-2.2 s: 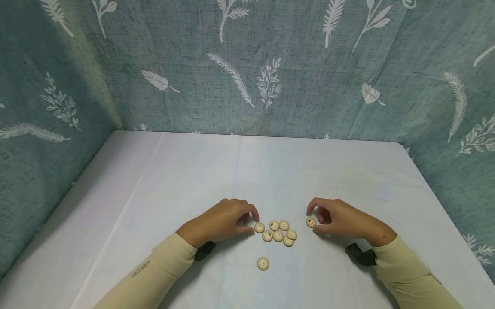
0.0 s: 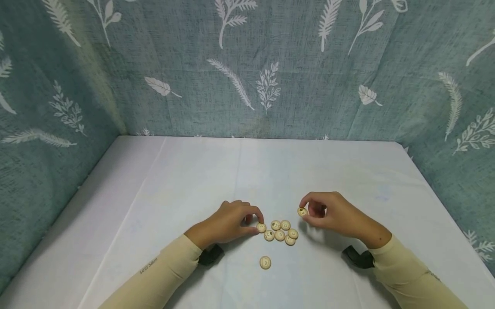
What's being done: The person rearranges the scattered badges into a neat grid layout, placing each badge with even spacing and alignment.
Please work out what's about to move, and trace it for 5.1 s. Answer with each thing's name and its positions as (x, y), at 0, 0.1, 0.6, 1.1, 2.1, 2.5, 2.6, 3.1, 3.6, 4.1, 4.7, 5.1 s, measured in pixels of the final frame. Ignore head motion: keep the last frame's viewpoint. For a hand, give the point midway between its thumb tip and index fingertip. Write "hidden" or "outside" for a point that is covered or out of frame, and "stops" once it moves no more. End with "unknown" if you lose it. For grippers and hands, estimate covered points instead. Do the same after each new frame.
round cream badge with dark mark: (302, 212) (300, 209) (294, 200) (295, 197) (297, 199) stops
right hand: (295, 214) (294, 212) (288, 203) (288, 199) (291, 200) (292, 202) (291, 203) stops

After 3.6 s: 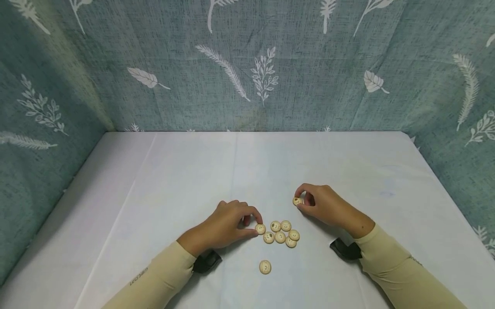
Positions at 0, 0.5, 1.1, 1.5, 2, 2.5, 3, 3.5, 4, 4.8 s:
right hand: (290, 201) (290, 201) (288, 201) (287, 202) (286, 209) (288, 223) (290, 232) (288, 234) (288, 234) (290, 228)

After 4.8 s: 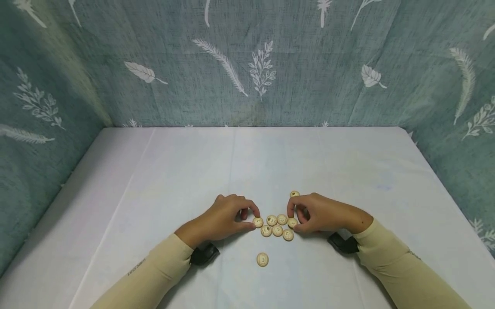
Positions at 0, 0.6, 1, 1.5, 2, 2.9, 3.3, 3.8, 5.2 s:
round cream badge: (292, 222) (296, 213) (298, 206) (302, 200) (305, 195) stops
right hand: (287, 223) (289, 216) (293, 208) (295, 202) (298, 197) (300, 195) stops

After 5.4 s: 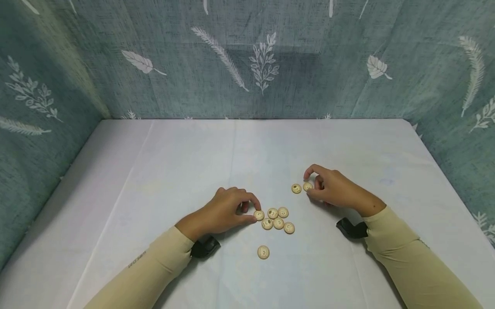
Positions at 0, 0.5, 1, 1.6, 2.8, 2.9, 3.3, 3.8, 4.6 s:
right hand: (299, 186) (292, 185) (285, 191) (283, 204) (277, 216) stops

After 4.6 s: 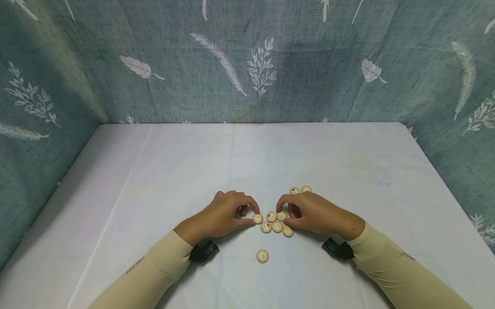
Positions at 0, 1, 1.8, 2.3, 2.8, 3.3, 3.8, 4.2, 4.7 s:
round cream badge: (282, 215) (282, 217) (287, 213) (291, 207) (296, 201) (303, 194) (310, 191) (315, 188) (318, 189)
right hand: (275, 217) (276, 218) (280, 215) (284, 210) (289, 202) (296, 197) (302, 194) (308, 191) (311, 191)

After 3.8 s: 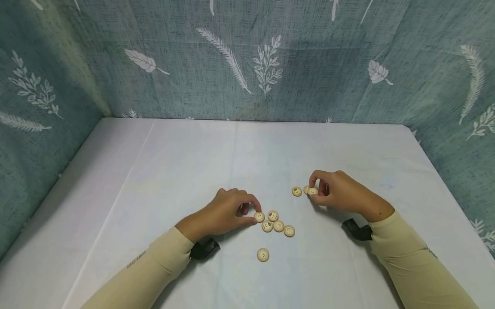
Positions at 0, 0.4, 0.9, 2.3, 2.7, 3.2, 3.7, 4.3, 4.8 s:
right hand: (305, 194) (311, 191) (313, 191) (314, 191) (313, 189) (305, 193) (295, 203) (286, 215) (283, 228)

